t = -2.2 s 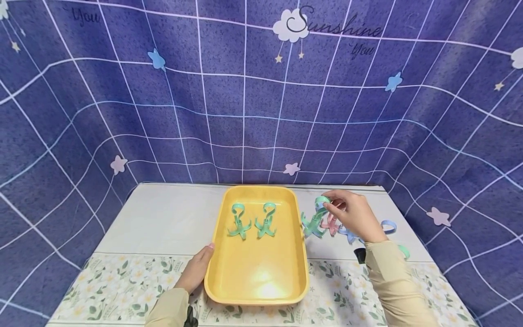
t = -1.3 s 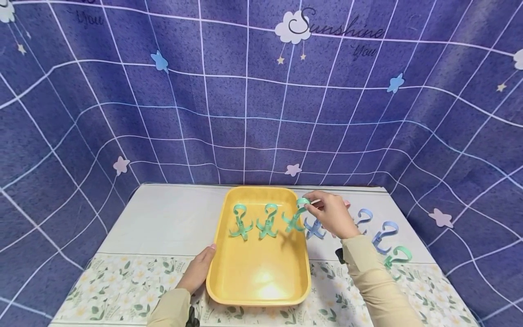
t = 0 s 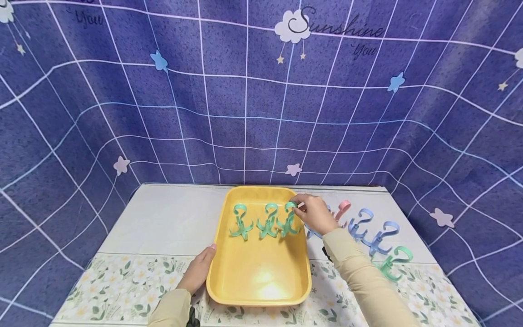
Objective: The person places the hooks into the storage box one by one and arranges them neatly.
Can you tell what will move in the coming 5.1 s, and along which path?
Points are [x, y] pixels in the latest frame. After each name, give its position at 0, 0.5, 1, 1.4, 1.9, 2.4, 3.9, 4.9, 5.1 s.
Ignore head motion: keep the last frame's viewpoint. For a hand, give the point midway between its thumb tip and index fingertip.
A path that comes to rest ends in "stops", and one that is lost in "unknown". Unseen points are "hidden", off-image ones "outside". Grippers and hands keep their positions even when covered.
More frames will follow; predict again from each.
right hand: [285, 206] [285, 208] [285, 209] [285, 209] [286, 209] [287, 208] [294, 204] [312, 201] [315, 201]

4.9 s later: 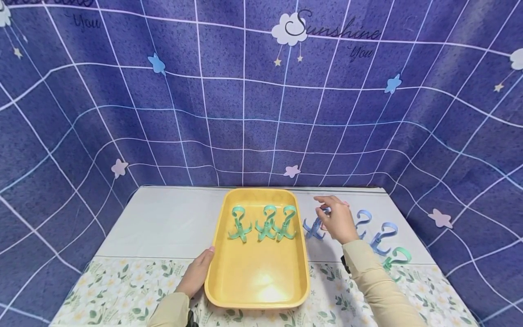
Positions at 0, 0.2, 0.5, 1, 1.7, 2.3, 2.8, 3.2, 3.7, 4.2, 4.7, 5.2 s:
blue plastic hook: [315, 228] [315, 228] [315, 228] [315, 228] [315, 225] [314, 225] [314, 224] [315, 222] [315, 220] [313, 219] [305, 221] [292, 226]
right hand: [311, 203] [313, 203] [317, 204] [319, 208] [317, 208] [314, 209] [315, 206] [316, 204] [317, 202] [315, 199] [307, 199] [292, 203]

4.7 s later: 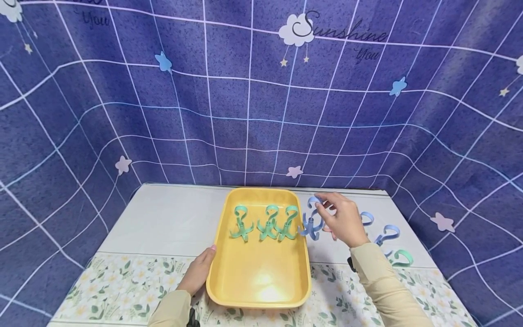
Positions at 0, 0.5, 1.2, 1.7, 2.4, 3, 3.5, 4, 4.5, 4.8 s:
blue plastic hook: [311, 221] [298, 226] [279, 231] [264, 236] [249, 240] [242, 245] stops
right hand: [310, 199] [296, 203] [273, 212] [259, 217] [247, 225] [240, 230] [234, 230] [234, 230] [243, 226] [249, 225]

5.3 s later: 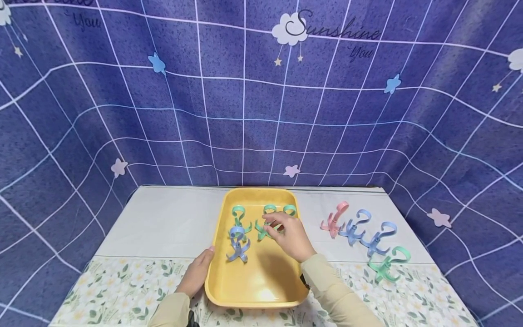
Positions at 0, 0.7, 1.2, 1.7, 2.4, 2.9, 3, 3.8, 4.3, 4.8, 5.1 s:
green plastic hook: [387, 263] [387, 263] [387, 263] [387, 263] [387, 263] [387, 263] [387, 263] [389, 264] [388, 263] [385, 259] [378, 254]
right hand: [257, 222] [280, 216] [304, 216] [333, 218] [370, 221] [389, 231] [392, 234] [394, 248] [395, 247] [392, 243] [385, 238]

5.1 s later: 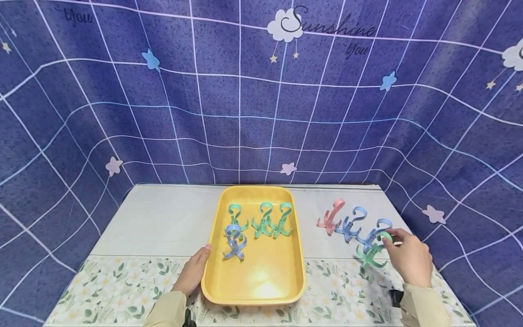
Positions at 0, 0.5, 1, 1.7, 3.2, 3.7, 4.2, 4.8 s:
green plastic hook: [373, 252] [364, 244] [346, 236] [315, 228] [268, 239] [264, 241] [260, 243] [260, 246]
right hand: [380, 235] [369, 228] [353, 219] [321, 210] [269, 223] [263, 227] [259, 229] [258, 231]

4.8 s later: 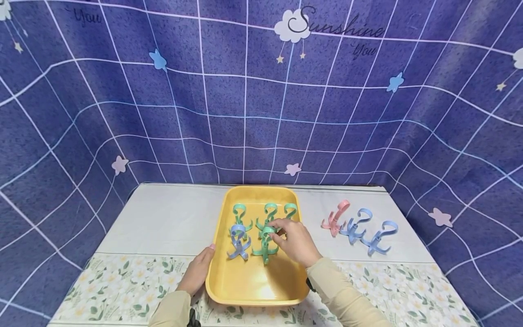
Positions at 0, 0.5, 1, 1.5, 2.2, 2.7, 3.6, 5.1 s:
right hand: [263, 231] [268, 229] [287, 223] [314, 216] [347, 215] [362, 215] [380, 221] [383, 226]

